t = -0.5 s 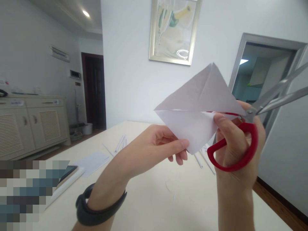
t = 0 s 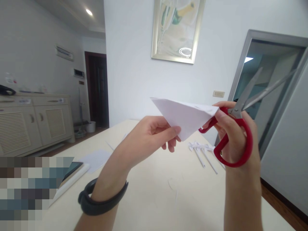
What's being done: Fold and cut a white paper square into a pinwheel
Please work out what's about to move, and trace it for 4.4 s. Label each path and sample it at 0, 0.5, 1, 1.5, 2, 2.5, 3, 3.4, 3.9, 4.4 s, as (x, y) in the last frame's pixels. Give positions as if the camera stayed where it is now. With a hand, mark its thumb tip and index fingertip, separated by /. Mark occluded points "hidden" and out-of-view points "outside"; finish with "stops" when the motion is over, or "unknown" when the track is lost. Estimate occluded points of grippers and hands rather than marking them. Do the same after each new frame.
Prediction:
white paper square with diagonal cuts: (185, 116) (177, 119) (191, 119) (183, 113) (165, 87) (169, 79) (170, 94) (171, 95) (172, 95) (173, 94)
red-handled scissors: (234, 121) (220, 123) (226, 119) (217, 119) (195, 143) (181, 150) stops
left hand: (180, 130)/(181, 143) (170, 126)/(166, 141) (180, 134)/(174, 152) (176, 123)/(165, 142) (161, 106)/(153, 124) (164, 109)/(155, 137) (165, 110)/(162, 135) (166, 111)/(161, 137) stops
right hand: (216, 112)/(213, 108) (197, 123)/(203, 109) (209, 116)/(211, 112) (204, 112)/(201, 112) (182, 142)/(175, 135) (177, 149)/(164, 155) (174, 153)/(161, 151) (174, 145)/(167, 158) (177, 147)/(164, 152) (177, 151)/(164, 154)

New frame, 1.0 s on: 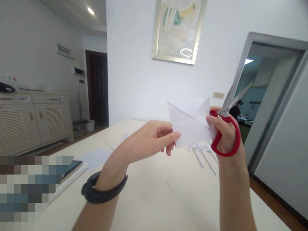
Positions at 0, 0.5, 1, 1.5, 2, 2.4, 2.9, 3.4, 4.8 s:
white paper square with diagonal cuts: (191, 119) (183, 113) (166, 88) (169, 79) (170, 95) (171, 96) (172, 95) stops
red-handled scissors: (225, 120) (216, 120) (194, 143) (180, 149) stops
left hand: (179, 134)/(174, 151) (176, 123)/(165, 142) (162, 106)/(153, 124) (164, 110)/(155, 136) (166, 110)/(162, 135) (167, 111)/(161, 137) (167, 113)/(161, 139) (167, 113)/(162, 138) (168, 115)/(163, 141)
right hand: (208, 117)/(210, 112) (203, 112)/(200, 113) (182, 142)/(175, 135) (176, 148)/(163, 154) (173, 152)/(161, 150) (173, 144)/(167, 157) (176, 146)/(163, 151) (177, 150)/(164, 153) (173, 150)/(166, 153)

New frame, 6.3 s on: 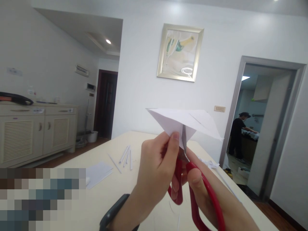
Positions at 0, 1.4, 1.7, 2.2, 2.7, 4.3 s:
white paper square with diagonal cuts: (183, 121) (171, 125) (171, 126) (170, 126) (171, 126) (176, 129)
red-handled scissors: (188, 169) (188, 183) (187, 183) (189, 183) (188, 182) (188, 180)
left hand: (179, 135)/(174, 161) (158, 127)/(155, 144) (157, 125)/(156, 148) (155, 125)/(155, 149) (158, 125)/(161, 154) (161, 130)/(159, 159)
right hand: (189, 165)/(178, 181) (191, 203)/(172, 181) (186, 197)/(172, 183) (185, 196)/(169, 182) (191, 167)/(166, 190) (189, 184)/(173, 170)

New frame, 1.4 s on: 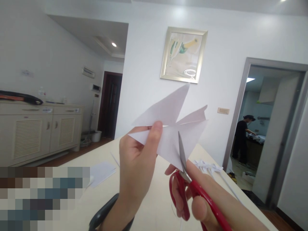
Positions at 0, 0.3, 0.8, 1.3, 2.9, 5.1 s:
white paper square with diagonal cuts: (173, 126) (173, 126) (172, 126) (173, 127) (178, 129) (177, 132)
red-handled scissors: (190, 185) (188, 184) (190, 185) (189, 184) (190, 182) (192, 179)
left hand: (160, 127)/(157, 144) (159, 126)/(158, 148) (157, 126)/(157, 149) (160, 126)/(162, 154) (163, 131)/(160, 159) (164, 137)/(162, 164)
right hand: (192, 204)/(173, 182) (187, 198)/(173, 184) (186, 198)/(170, 183) (192, 168)/(167, 191) (190, 185)/(174, 171) (193, 184)/(171, 154)

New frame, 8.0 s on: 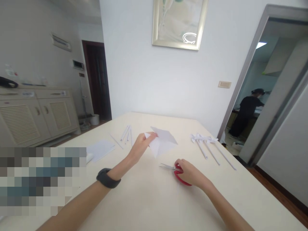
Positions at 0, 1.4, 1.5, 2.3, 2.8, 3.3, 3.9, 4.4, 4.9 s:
white paper square with diagonal cuts: (161, 140) (167, 170) (166, 170) (165, 169) (165, 178) (166, 185) stops
left hand: (157, 134)/(159, 140) (167, 165)/(169, 163) (167, 166)/(169, 163) (167, 164)/(165, 159) (166, 163)/(167, 162) (167, 165)/(168, 167) stops
right hand: (180, 173)/(176, 168) (176, 157)/(175, 159) (176, 158)/(175, 159) (178, 155)/(176, 159) (173, 162)/(171, 163) (170, 165)/(168, 165) (171, 165)/(168, 165) stops

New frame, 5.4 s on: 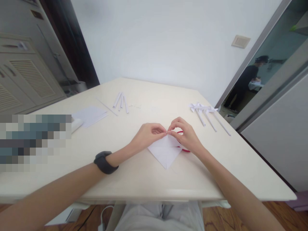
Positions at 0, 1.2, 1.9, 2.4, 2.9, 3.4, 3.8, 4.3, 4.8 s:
white paper square with diagonal cuts: (166, 149) (166, 152) (165, 139) (171, 149) (166, 150) (166, 152) (168, 152) stops
left hand: (168, 133)/(168, 135) (170, 136)/(168, 137) (163, 124)/(161, 127) (167, 136)/(167, 137) (168, 135)/(168, 135) (168, 133)/(167, 136) stops
right hand: (169, 132)/(170, 133) (169, 132)/(170, 135) (177, 130)/(176, 130) (175, 132)/(172, 131) (171, 132)/(169, 130) (170, 133)/(169, 133) stops

